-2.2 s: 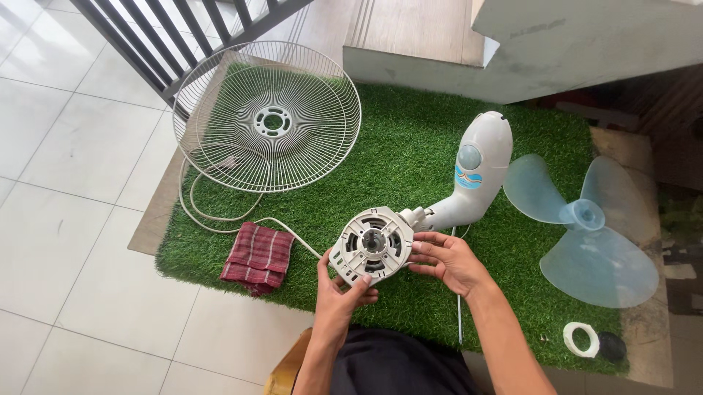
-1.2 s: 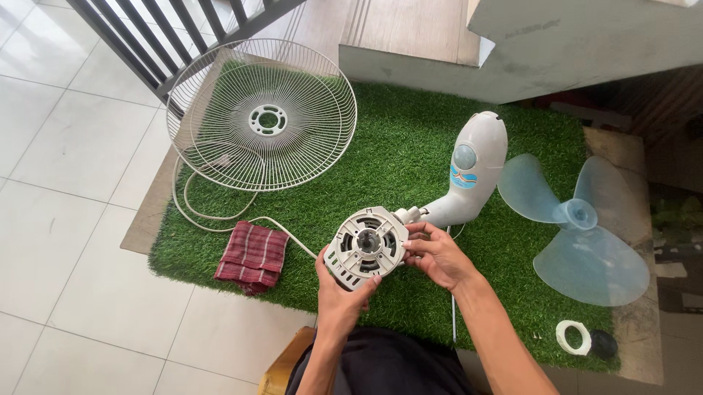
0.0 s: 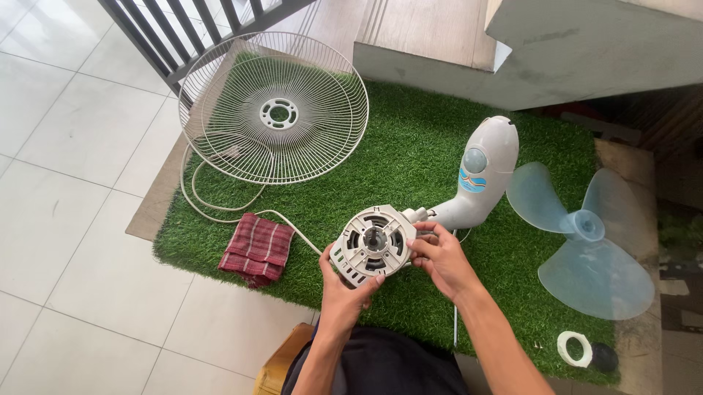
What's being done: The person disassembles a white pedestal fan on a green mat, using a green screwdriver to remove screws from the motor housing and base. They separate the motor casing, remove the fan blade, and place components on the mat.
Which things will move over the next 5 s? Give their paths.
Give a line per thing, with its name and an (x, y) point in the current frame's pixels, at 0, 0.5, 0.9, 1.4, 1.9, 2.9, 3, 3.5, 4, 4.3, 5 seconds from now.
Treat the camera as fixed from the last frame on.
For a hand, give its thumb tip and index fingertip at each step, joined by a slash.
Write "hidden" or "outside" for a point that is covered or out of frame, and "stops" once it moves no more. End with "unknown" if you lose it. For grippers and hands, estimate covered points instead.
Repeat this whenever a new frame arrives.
left hand: (379, 278)/(340, 245) (364, 275)/(335, 251) (369, 274)/(339, 253) (370, 280)/(341, 260) (384, 279)/(386, 277) (363, 276)/(348, 271) (364, 275)/(349, 270) (364, 275)/(349, 270) (364, 273)/(348, 268) (359, 275)/(350, 269) (354, 269)/(356, 273)
right hand: (411, 240)/(413, 226) (388, 278)/(400, 265) (391, 278)/(401, 267) (395, 279)/(409, 260) (400, 254)/(411, 222) (392, 263)/(401, 234) (392, 263)/(400, 235) (391, 263)/(402, 232) (391, 262)/(401, 231) (392, 265)/(408, 225) (372, 278)/(411, 225)

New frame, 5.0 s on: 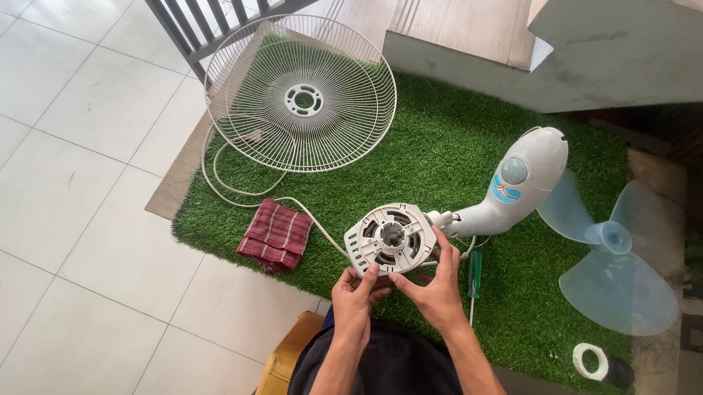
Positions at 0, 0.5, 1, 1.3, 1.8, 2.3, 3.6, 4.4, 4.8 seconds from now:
right hand: (390, 277)/(435, 227) (390, 278)/(433, 225) (387, 276)/(433, 229) (388, 274)/(431, 230) (387, 273)/(432, 218) (383, 272)/(428, 215) (387, 275)/(411, 204) (389, 275)/(385, 222) (396, 273)/(385, 217)

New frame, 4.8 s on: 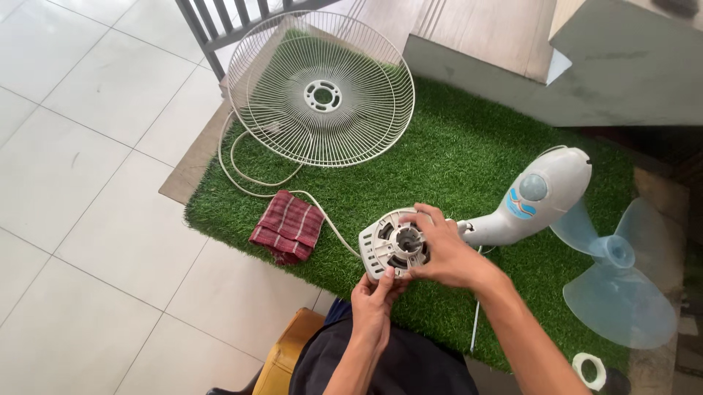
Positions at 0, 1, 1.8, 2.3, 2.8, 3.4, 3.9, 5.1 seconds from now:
white slotted motor front cover: (398, 244) (409, 264) (411, 268) (409, 271) (405, 263) (401, 245) stops
white fan body with motor: (526, 214) (542, 223) (548, 230) (540, 235) (533, 232) (527, 219) stops
left hand: (388, 269)/(393, 267) (390, 284)/(368, 269) (437, 298)/(386, 233) (434, 293)/(384, 236) (429, 281)/(383, 235) (372, 245)/(367, 222) (376, 243)/(368, 233) (391, 267)/(371, 256)
right hand: (409, 276)/(402, 220) (431, 231)/(426, 229) (432, 240)/(426, 237) (422, 224)/(426, 236) (418, 210)/(422, 230) (432, 206)/(425, 207) (426, 209)/(423, 206) (421, 266)/(445, 231)

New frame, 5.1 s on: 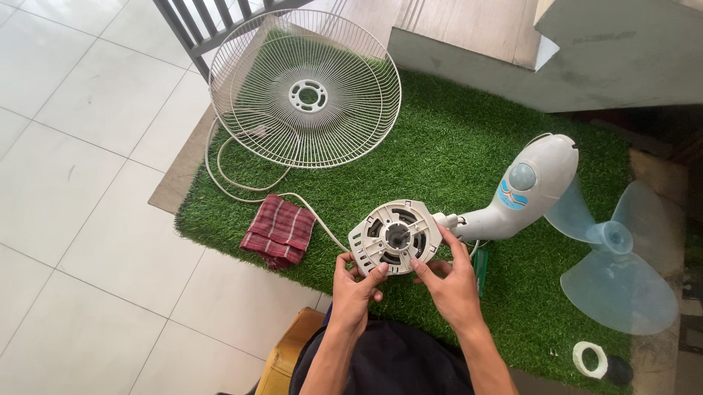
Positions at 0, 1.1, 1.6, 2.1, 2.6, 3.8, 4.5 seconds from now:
white slotted motor front cover: (394, 238) (396, 239) (393, 240) (396, 239) (399, 244) (491, 333) (539, 329)
left hand: (383, 265)/(364, 255) (386, 271)/(366, 251) (382, 273)/(365, 250) (379, 269)/(365, 249) (379, 275)/(362, 246) (447, 341)/(433, 285) (449, 346)/(450, 312)
right hand: (412, 262)/(435, 224) (420, 267)/(435, 230) (418, 269)/(435, 234) (423, 266)/(438, 234) (440, 269)/(447, 241) (523, 365)/(513, 345) (547, 358)/(540, 345)

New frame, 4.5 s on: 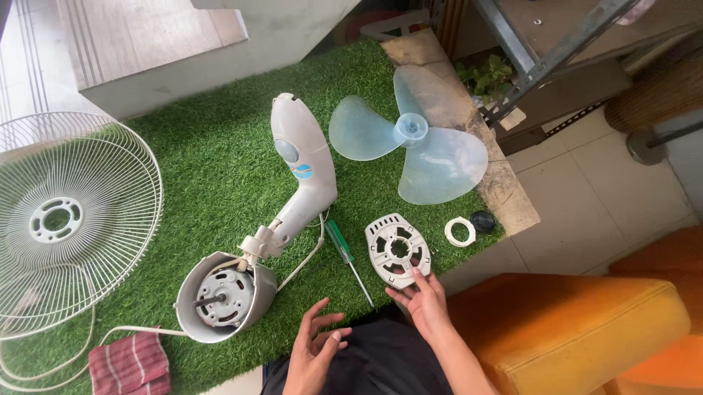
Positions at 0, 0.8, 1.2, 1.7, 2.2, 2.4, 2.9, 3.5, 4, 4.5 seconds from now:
left hand: (337, 334)/(324, 301) (335, 332)/(330, 304) (341, 329)/(342, 309) (300, 334)/(305, 318) (185, 346)/(176, 336) (197, 331)/(164, 310) (225, 354)/(138, 313) (245, 337)/(163, 307) (248, 339)/(164, 311) (246, 342)/(163, 315)
right hand: (415, 269)/(410, 259) (412, 274)/(417, 267) (441, 265)/(443, 254) (427, 283)/(426, 275) (314, 291)/(305, 284) (279, 307)/(263, 279) (265, 277)/(233, 255) (245, 268)/(233, 253) (250, 272)/(237, 256) (252, 260)/(245, 246)

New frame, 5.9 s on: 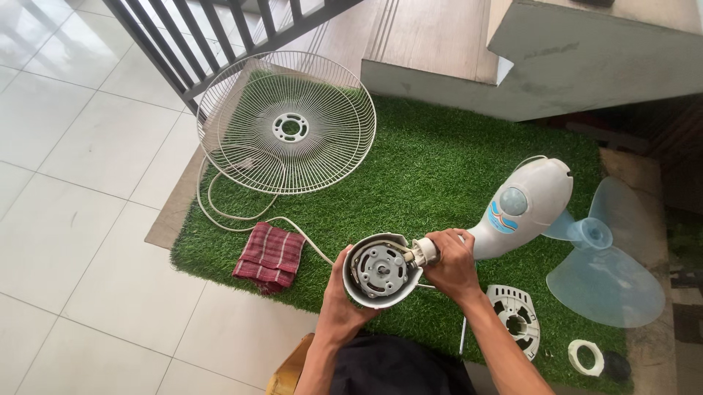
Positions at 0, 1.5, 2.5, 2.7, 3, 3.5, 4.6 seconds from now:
white cup-shaped rear motor casing: (381, 271) (381, 272) (382, 269) (380, 270) (363, 270) (355, 265) (331, 296)
white fan body with motor: (509, 227) (510, 236) (518, 240) (521, 236) (524, 235) (533, 239) (494, 227)
left hand: (389, 306)/(348, 244) (392, 296)/(344, 256) (391, 297)/(343, 252) (389, 300)/(344, 252) (386, 300)/(334, 253) (372, 298)/(323, 255) (339, 336)/(307, 289)
right hand: (412, 253)/(424, 239) (415, 256)/(425, 244) (420, 260)/(430, 247) (418, 260)/(431, 247) (426, 257)/(440, 242) (444, 252)/(458, 235) (406, 219)/(418, 209)

